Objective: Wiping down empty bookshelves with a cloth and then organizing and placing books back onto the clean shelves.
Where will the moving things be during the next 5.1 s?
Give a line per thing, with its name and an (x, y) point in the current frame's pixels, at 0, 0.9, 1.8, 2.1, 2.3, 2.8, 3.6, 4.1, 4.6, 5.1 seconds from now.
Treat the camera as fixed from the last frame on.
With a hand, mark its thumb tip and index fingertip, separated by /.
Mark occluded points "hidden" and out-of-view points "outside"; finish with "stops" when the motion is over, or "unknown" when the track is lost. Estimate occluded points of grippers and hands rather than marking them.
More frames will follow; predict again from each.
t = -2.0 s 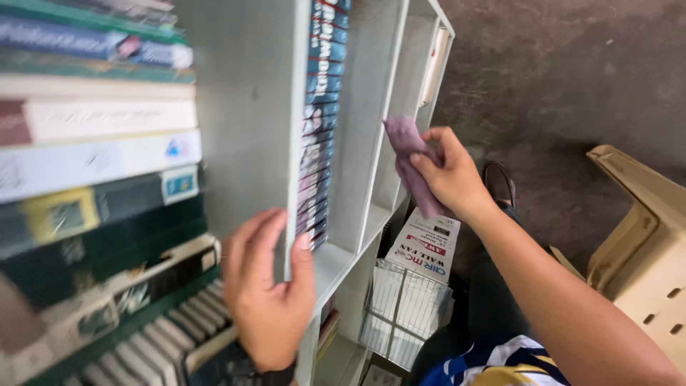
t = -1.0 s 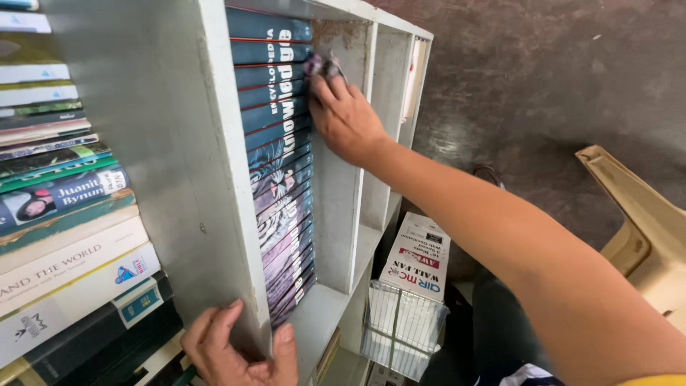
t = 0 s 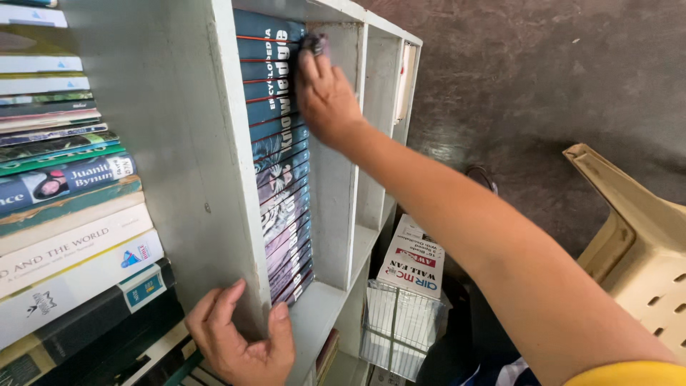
purple cleaning cloth: (314, 45) (410, 84) (425, 81) (465, 139) (407, 197) (372, 278) (348, 270) (337, 234) (326, 117) (342, 232)
white wall fan box: (414, 257) (414, 257) (414, 257) (414, 257) (414, 257) (414, 257) (367, 221) (346, 194) hidden hidden
clear plastic bundle tied with green string: (402, 327) (402, 327) (402, 327) (402, 327) (402, 327) (402, 327) (366, 323) (357, 307) (349, 206) (365, 129)
left hand: (278, 310)/(240, 291) (277, 333)/(243, 318) (285, 333)/(257, 317) (298, 293)/(263, 277) (339, 301)/(312, 282) (377, 293)/(363, 271) (347, 261)/(331, 250) (328, 228)/(310, 222) (293, 97)/(292, 102) (330, 236)/(326, 226)
right hand: (316, 101)/(297, 71) (425, 102)/(411, 86) (447, 133)/(430, 102) (464, 181)/(465, 169) (427, 226)/(425, 220) (377, 295)/(371, 284) (382, 257)/(391, 262) (377, 217)/(384, 225) (419, 139)/(434, 112) (390, 209)/(404, 194)

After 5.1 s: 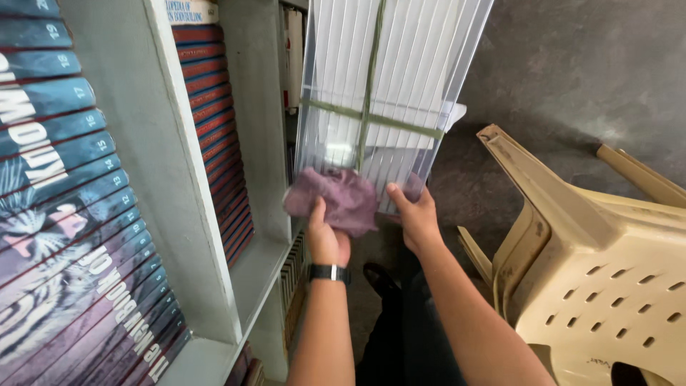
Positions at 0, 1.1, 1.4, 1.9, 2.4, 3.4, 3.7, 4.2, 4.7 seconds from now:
purple cleaning cloth: (338, 198) (354, 259) (360, 249) (362, 278) (348, 299) (353, 285) (363, 309) (389, 334) (479, 359)
clear plastic bundle tied with green string: (375, 102) (672, 93) outside stops
beige plastic chair with perforated seat: (611, 311) (611, 311) (611, 311) (611, 311) (611, 311) (611, 311) (611, 311) (611, 311) (582, 275)
left hand: (324, 197)/(324, 192) (351, 247)/(344, 239) (373, 245)/(364, 236) (360, 301)/(342, 306) (345, 309)/(336, 298) (363, 254)/(358, 251) (370, 299)/(371, 296) (410, 317)/(413, 309) (520, 344)/(495, 331)
right hand: (392, 190)/(412, 182) (371, 207)/(368, 204) (352, 226)/(352, 225) (360, 260)/(369, 265) (365, 328)/(370, 312) (380, 283)/(379, 276) (377, 291)/(363, 275) (467, 244)/(467, 242) (497, 307)/(499, 317)

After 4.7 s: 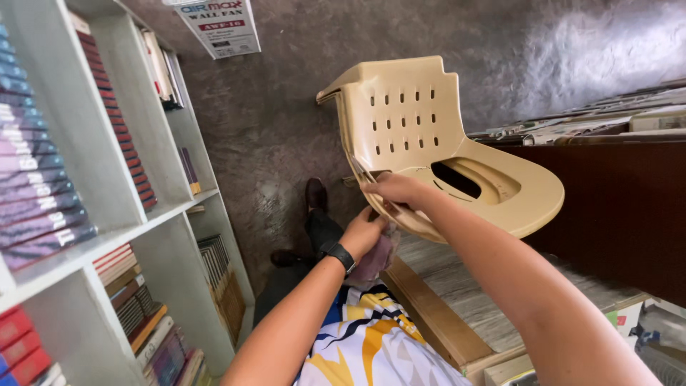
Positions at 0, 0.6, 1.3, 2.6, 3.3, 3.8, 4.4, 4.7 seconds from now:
purple cleaning cloth: (375, 255) (390, 248) (400, 251) hidden hidden (294, 206) (268, 230) (281, 241)
beige plastic chair with perforated seat: (404, 123) (411, 94) (420, 102) (511, 46) hidden (174, 54) (197, 99) (232, 97)
left hand: (399, 219)/(380, 211) (400, 212)/(400, 216) (403, 219)/(403, 223) (493, 152)/(503, 143) (337, 116)/(328, 102) (299, 166)/(294, 168) (278, 196)/(269, 190) (286, 209)/(282, 192)
right hand: (367, 191)/(380, 190) (376, 194)/(382, 191) (397, 204)/(401, 202) outside (256, 212)/(319, 214) (235, 270)/(291, 279) (258, 203)/(279, 204) (275, 212)/(298, 206)

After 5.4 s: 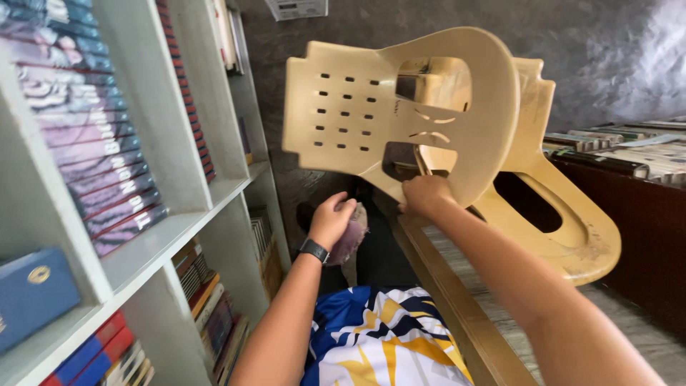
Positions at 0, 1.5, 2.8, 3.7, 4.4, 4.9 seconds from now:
purple cleaning cloth: (349, 236) (419, 191) (413, 113) (307, 114) (384, 107) (362, 150)
beige plastic chair with perforated seat: (346, 113) (355, 93) (374, 114) (376, 120) stops
yellowish plastic chair with slatted seat: (514, 139) (526, 46) (487, 71) stops
left hand: (359, 202)/(350, 196) (450, 194)/(423, 160) (339, 147)/(328, 143) (325, 144)/(317, 139) (319, 114)/(311, 111) (320, 116)/(310, 110)
right hand: (403, 212)/(412, 196) (551, 141)/(560, 153) (416, 105)/(430, 88) (313, 124)/(304, 117) (386, 137)/(388, 130) (372, 155)/(364, 159)

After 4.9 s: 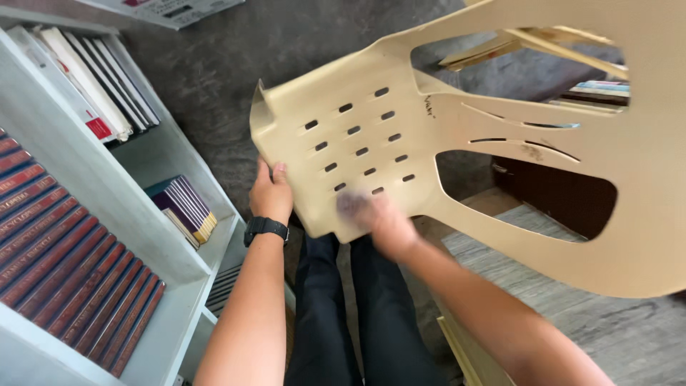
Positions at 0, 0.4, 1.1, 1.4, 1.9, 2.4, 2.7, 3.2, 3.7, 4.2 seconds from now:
purple cleaning cloth: (354, 206) (397, 180) (401, 210) (526, 238) (461, 4) (370, 207) (318, 249) (174, 178) (224, 59) (317, 37)
left hand: (279, 168)/(263, 158) (280, 168)/(263, 159) (286, 168)/(269, 160) (282, 172)/(277, 165) (284, 168)/(278, 167) (276, 172)/(261, 170) (272, 261)/(272, 253) (168, 323)/(145, 298) (161, 223)/(148, 198) (162, 118)/(157, 106)
right hand: (370, 211)/(360, 216) (410, 202)/(399, 190) (414, 229)/(411, 234) (547, 279)/(543, 284) (487, 8)/outside (394, 226)/(385, 221) (320, 252)/(326, 243) (212, 214)/(221, 199) (262, 77)/(262, 65) (335, 63)/(351, 65)

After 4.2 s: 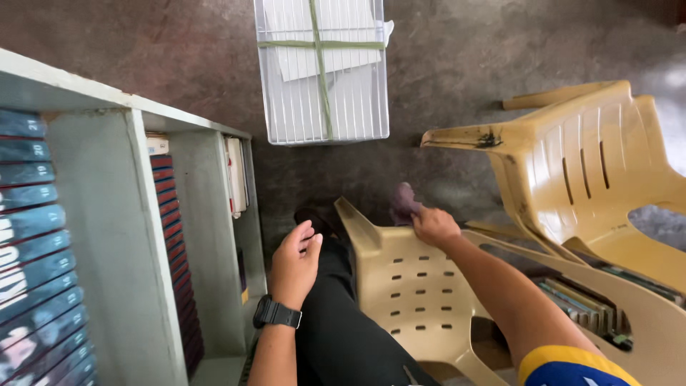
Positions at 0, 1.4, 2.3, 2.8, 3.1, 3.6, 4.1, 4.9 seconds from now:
purple cleaning cloth: (405, 204) (241, 289) (78, 239) (67, 188) (118, 162) outside outside outside
left hand: (320, 242)/(310, 228) (302, 376)/(285, 365) (289, 362)/(273, 348) (293, 332)/(281, 324) (294, 328)/(281, 319) (277, 358)/(262, 347) outside outside
right hand: (415, 225)/(422, 226) (270, 307)/(271, 295) (100, 276)/(57, 254) (69, 213)/(64, 155) (126, 144)/(130, 135) (137, 382)/outside (70, 287)/(43, 284) outside

